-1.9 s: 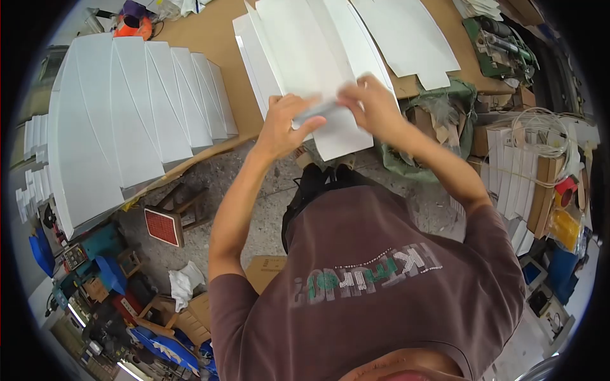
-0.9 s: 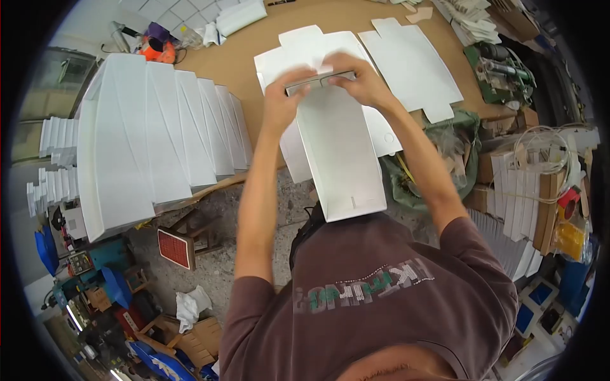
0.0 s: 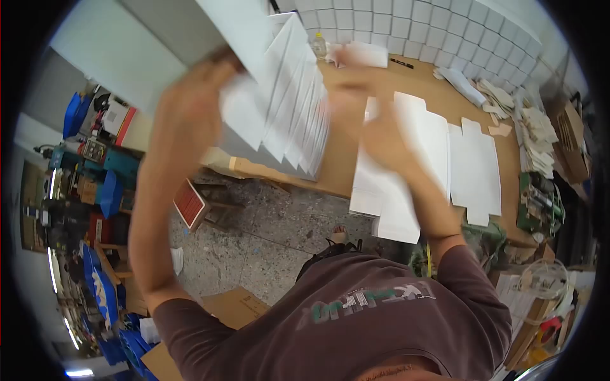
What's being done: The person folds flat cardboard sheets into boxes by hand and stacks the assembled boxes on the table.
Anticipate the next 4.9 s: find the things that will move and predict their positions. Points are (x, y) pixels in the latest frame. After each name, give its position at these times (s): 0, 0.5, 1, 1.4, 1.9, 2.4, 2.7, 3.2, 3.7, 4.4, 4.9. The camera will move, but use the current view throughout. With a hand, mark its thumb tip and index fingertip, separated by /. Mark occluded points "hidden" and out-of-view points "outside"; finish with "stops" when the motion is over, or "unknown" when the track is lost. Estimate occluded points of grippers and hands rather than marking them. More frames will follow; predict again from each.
white cardboard box: (167, 48) (230, 55) (230, 55) (230, 55) (230, 55) (230, 55) (230, 55) (230, 55) (230, 55) hidden hidden
white cardboard box: (410, 167) (410, 167) (415, 162) (442, 167) (409, 164) (402, 167) (400, 184) (399, 197) (405, 161) (226, 53) (204, 55)
left hand: (234, 116)/(252, 90) (240, 139)/(209, 105) (363, 203)/(365, 192) (382, 156)/(399, 148) (393, 200)/(395, 195) (393, 220)/(390, 210) (392, 151)/(385, 126) (391, 149)/(395, 141) (386, 227)/(376, 203) (134, 85)/(147, 78) (202, 369)/(223, 374)
right hand: (328, 120)/(344, 55) (326, 144)/(326, 110) (485, 311)/(472, 290) (439, 210)/(447, 197) (401, 238)/(406, 206) (410, 220)/(421, 208) (423, 155)/(428, 138) (410, 149)/(406, 139) (455, 107)/(456, 107) outside (369, 120)/(369, 112)

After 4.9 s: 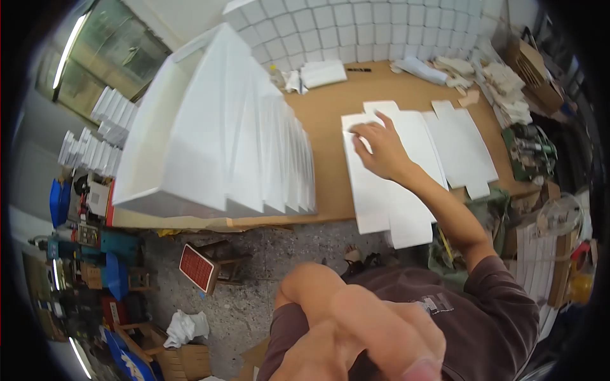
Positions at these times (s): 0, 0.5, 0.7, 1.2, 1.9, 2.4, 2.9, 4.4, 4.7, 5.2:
white cardboard box: (393, 186) (406, 168) (401, 172) (410, 172) (400, 164) (418, 209) (393, 212) (178, 120) (160, 94) (160, 94)
white cardboard box: hidden hidden hidden (431, 155) (431, 155) (431, 155) (431, 155) (431, 155) (431, 155) (411, 172)
left hand: outside (369, 224)/(370, 206) (358, 213)/(357, 207) (390, 197)/(392, 191) (403, 220)/(396, 214) (390, 165)/(394, 140) (370, 156)/(367, 149) (185, 193)/(148, 149) (373, 228)/(361, 195) (402, 182)/(394, 184)
right hand: (357, 144)/(355, 136) (402, 225)/(405, 211) (363, 263)/(357, 251) (443, 196)/(449, 185) (416, 211)/(426, 201) (429, 154)/(421, 143) (393, 160)/(393, 153) (233, 199)/(207, 119) (384, 146)/(390, 112) (366, 251)/(362, 226)

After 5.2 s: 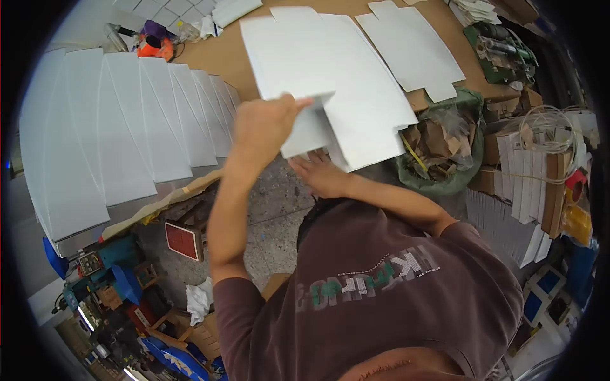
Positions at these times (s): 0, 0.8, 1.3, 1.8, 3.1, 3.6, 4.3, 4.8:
white cardboard box: (329, 86) (355, 63) (309, 89) (307, 87) (336, 114) (36, 210) (49, 147) (33, 172)
white cardboard box: hidden (354, 68) (354, 68) (354, 68) (354, 68) (354, 68) (354, 68) (320, 85)
left hand: (299, 106)/(292, 110) (254, 102)/(277, 80) (327, 136)/(326, 131) (331, 134)/(320, 134) (335, 124)/(322, 99) unknown
right hand: (307, 185)/(293, 159) (333, 151)/(331, 121) (359, 164)/(348, 131) (343, 125)/(355, 113) (333, 48)/(343, 44) unknown

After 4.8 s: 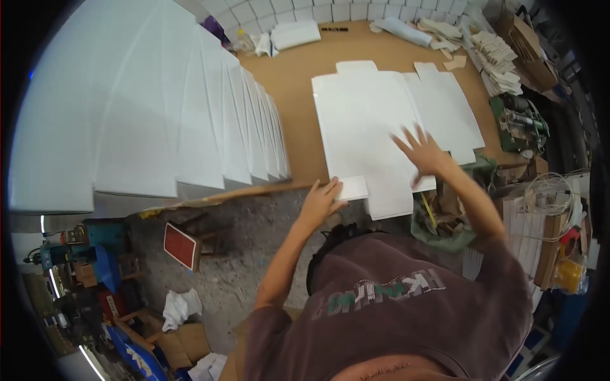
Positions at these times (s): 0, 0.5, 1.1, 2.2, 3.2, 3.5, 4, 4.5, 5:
white cardboard box: (370, 133) (374, 136) (387, 141) (377, 157) (388, 150) hidden (63, 143) (93, 102) (93, 102)
white cardboard box: hidden hidden hidden (342, 117) (342, 117) (342, 117) (342, 117) (373, 139) (378, 137)
left hand: (344, 206)/(340, 182) (339, 175)/(339, 173) (356, 160)/(358, 152) (360, 131)/(348, 110) (393, 221)/(398, 186) (39, 139)/(45, 88) (56, 169)/(34, 137) (344, 204)/(343, 183) (366, 179)/(366, 176)
right hand: (412, 176)/(389, 132) (422, 185)/(424, 163) (452, 152)/(455, 146) (391, 120)/(390, 95) (408, 85)/(413, 84) unknown

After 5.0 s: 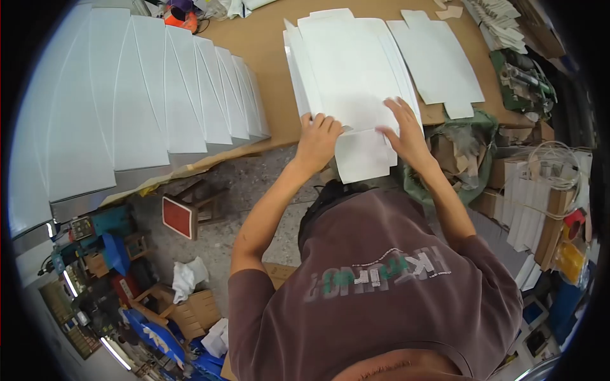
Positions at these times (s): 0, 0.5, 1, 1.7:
white cardboard box: (348, 86) (333, 85) (331, 79) (353, 128)
left hand: (338, 133)/(337, 130) (336, 132)/(336, 125) (341, 132)/(337, 127) (323, 81)/(319, 62)
right hand: (387, 129)/(388, 111) (376, 122)/(375, 114) (360, 126)/(360, 115) (363, 65)/(351, 58)

